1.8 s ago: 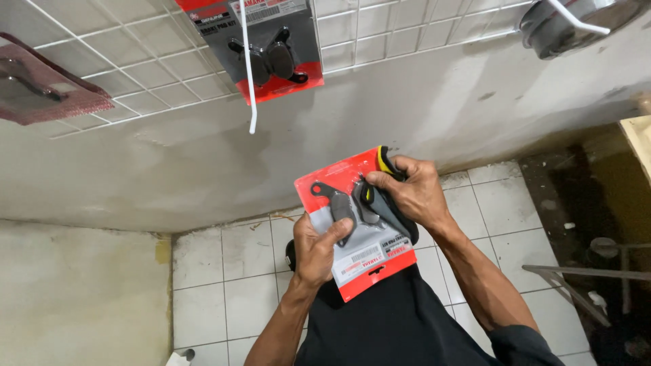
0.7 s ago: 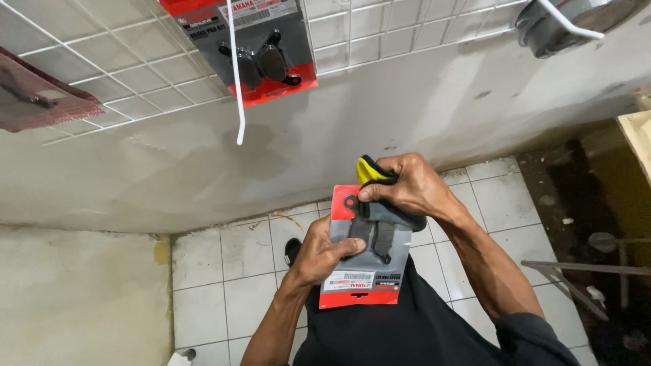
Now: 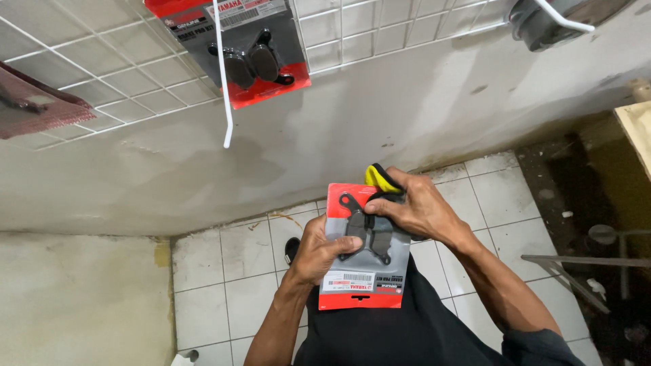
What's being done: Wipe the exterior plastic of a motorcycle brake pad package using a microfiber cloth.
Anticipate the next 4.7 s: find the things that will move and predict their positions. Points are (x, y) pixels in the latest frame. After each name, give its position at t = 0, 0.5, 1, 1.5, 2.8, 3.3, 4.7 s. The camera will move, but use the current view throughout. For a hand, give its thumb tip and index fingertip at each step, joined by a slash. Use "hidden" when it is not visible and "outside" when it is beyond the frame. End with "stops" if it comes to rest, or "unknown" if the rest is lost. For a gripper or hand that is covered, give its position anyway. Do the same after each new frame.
red and gray Yamaha brake pad package: (365, 246) (362, 247) (364, 247) (337, 222) (352, 214) (337, 208) (312, 197)
gray and yellow microfiber cloth: (387, 196) (384, 203) (396, 209) (385, 230) (382, 203) (383, 228) (375, 229)
left hand: (361, 244)/(354, 233) (361, 246)/(356, 236) (359, 248)/(355, 240) (330, 220)/(322, 209) (354, 218)/(344, 215) (339, 207)/(326, 199) (310, 196)/(293, 185)
right hand: (363, 212)/(379, 198) (377, 232)/(370, 201) (367, 201)/(387, 204) (362, 220)/(372, 222) (346, 182)/(363, 182) (345, 220)/(366, 199) (349, 207)/(363, 206)

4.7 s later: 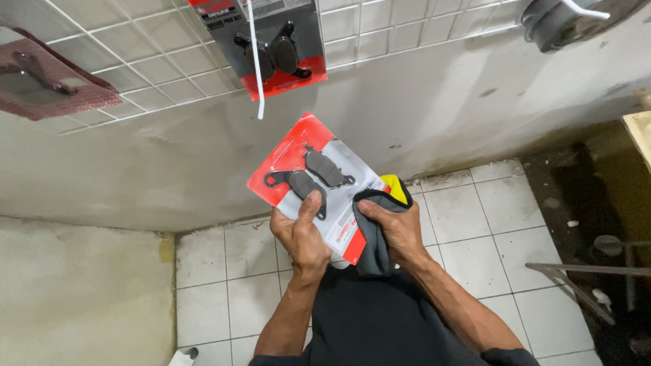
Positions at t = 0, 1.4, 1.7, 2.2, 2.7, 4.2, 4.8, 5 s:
red and gray Yamaha brake pad package: (317, 192) (338, 196) (339, 196) (364, 215) (365, 222) (361, 209) (367, 214) (366, 213)
gray and yellow microfiber cloth: (378, 224) (401, 201) (398, 196) (412, 184) (410, 180) (391, 172) (390, 168) (387, 166)
left hand: (316, 191)/(299, 180) (335, 200)/(319, 183) (337, 202)/(325, 186) (359, 218)/(350, 205) (362, 223)/(354, 217) (363, 208)/(360, 205) (371, 213)/(367, 202) (371, 211)/(367, 199)
right hand: (353, 202)/(367, 202) (378, 205)/(389, 201) (376, 187)/(382, 184) (383, 165)/(388, 159) (390, 151)/(393, 161) (366, 165)/(377, 151) (373, 163)/(380, 163) (367, 167)/(372, 163)

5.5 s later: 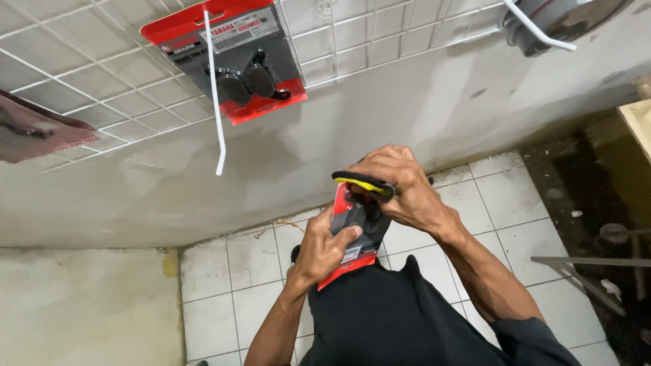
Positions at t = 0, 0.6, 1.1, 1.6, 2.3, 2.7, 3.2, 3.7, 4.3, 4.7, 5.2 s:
red and gray Yamaha brake pad package: (355, 232) (341, 223) (350, 208) (329, 193) (327, 190) (325, 202) (336, 220) (357, 262) (327, 218) (313, 187) (351, 201)
gray and yellow microfiber cloth: (367, 191) (366, 182) (365, 192) (366, 226) (371, 234) (400, 204) (380, 233) (374, 222) (369, 224) (368, 240) (411, 195)
left hand: (359, 232)/(359, 221) (342, 216)/(332, 209) (346, 214)/(340, 204) (323, 201)/(310, 187) (323, 197)/(304, 185) (319, 204)/(302, 191) (333, 219)/(322, 205) (361, 260)/(357, 252) (322, 218)/(313, 212) (309, 198)/(288, 185) (276, 273)/(332, 203)
right hand: (352, 186)/(348, 176) (357, 193)/(356, 173) (344, 195)/(344, 178) (355, 237)/(346, 213) (341, 271)/(330, 233) (392, 204)/(390, 180) (388, 225)/(383, 197) (369, 206)/(365, 199) (364, 218)/(367, 224) (372, 228)/(365, 227) (406, 195)/(404, 191)

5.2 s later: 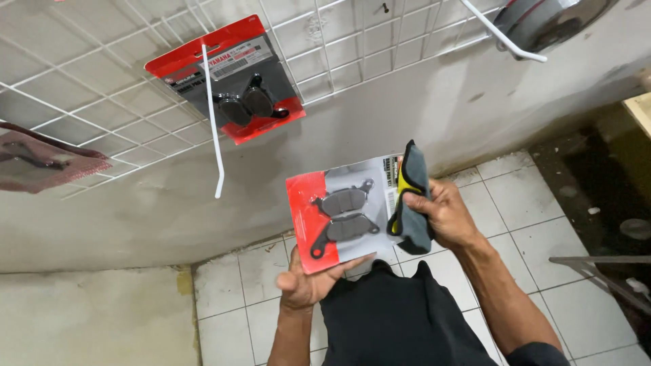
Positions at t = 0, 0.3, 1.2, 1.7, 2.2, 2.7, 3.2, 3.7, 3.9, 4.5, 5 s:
red and gray Yamaha brake pad package: (351, 211) (357, 225) (361, 207) (346, 203) (347, 196) (349, 191) (343, 184) (364, 187) (370, 181) stops
gray and yellow microfiber cloth: (411, 201) (414, 194) (408, 204) (443, 213) (422, 238) (419, 274) (442, 252) (416, 198) (411, 194) (406, 178) (392, 180)
left hand: (281, 285)/(332, 214) (322, 247)/(355, 220) (321, 234)/(359, 205) (294, 239)/(327, 201) (297, 229)/(332, 192) (299, 215)/(338, 185) (293, 203)/(336, 179) (323, 210)/(363, 195) (326, 203)/(368, 192) (324, 202)/(364, 183) (321, 209)/(359, 200)
right hand: (406, 202)/(404, 198) (412, 197)/(412, 191) (384, 231)/(371, 211) (473, 177)/(450, 167) (431, 248)/(419, 204) (429, 262)/(432, 267) (476, 280)/(473, 250) (457, 238)/(464, 223) (458, 225)/(465, 212) (439, 221)/(445, 212) (414, 220)/(421, 215)

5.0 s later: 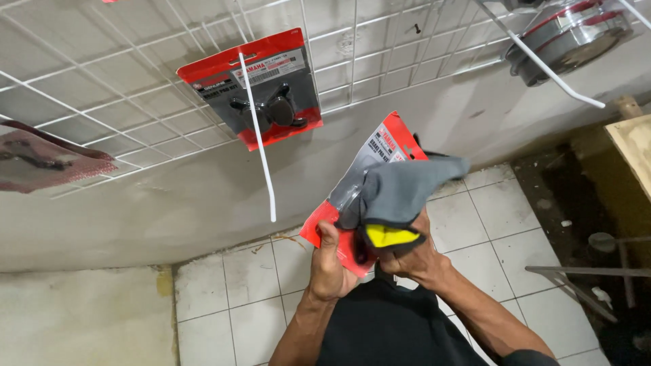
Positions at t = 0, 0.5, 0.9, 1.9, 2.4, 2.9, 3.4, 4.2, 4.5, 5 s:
red and gray Yamaha brake pad package: (370, 196) (367, 194) (367, 190) (359, 191) (360, 188) (372, 191) (370, 193) (356, 189) (355, 186) (362, 184)
gray and yellow microfiber cloth: (399, 200) (397, 197) (388, 214) (390, 212) (380, 233) (382, 230) (384, 228) (391, 245) (394, 236) (374, 241)
left hand: (323, 226)/(362, 217) (321, 220)/(360, 199) (321, 213)/(358, 200) (313, 225)/(348, 199) (306, 216)/(342, 192) (304, 216)/(355, 199) (302, 224)/(356, 204) (309, 217)/(335, 186) (311, 217)/(335, 185) (320, 226)/(337, 218)
right hand: (420, 243)/(427, 238) (403, 244)/(410, 243) (397, 246)/(404, 248) (373, 248)/(366, 236) (351, 282)/(355, 261) (357, 281)/(354, 242) (355, 273)/(356, 244) (377, 252)/(386, 228) (373, 255)/(380, 226) (353, 278)/(348, 254)

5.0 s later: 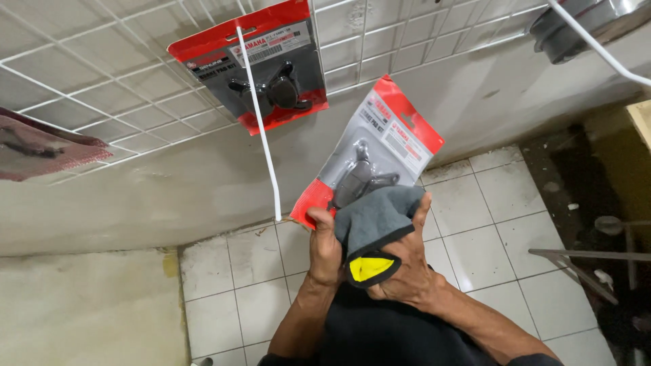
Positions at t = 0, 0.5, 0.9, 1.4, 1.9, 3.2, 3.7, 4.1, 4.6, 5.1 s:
red and gray Yamaha brake pad package: (365, 168) (371, 181) (372, 184) (373, 187) (371, 188) (357, 184) (356, 180) (350, 179) (353, 181) (358, 183)
gray and yellow microfiber cloth: (377, 228) (387, 220) (405, 205) (416, 192) (403, 192) (414, 196) (403, 209) (393, 222) (409, 200) (406, 198)
left hand: (321, 212)/(339, 203) (311, 213)/(353, 183) (315, 218)/(356, 183) (338, 221)/(353, 192) (338, 220)/(358, 194) (305, 216)/(346, 187) (303, 214)/(343, 181) (304, 211)/(324, 179) (304, 216)/(330, 184) (307, 218)/(348, 186)
right hand: (355, 265)/(351, 241) (376, 234)/(372, 222) (389, 219)/(389, 210) (380, 211)/(387, 202) (370, 229)/(371, 216) (395, 215)/(395, 212) (383, 234)/(380, 222) (385, 262)/(377, 246) (387, 227)/(390, 220) (382, 222)/(383, 203)

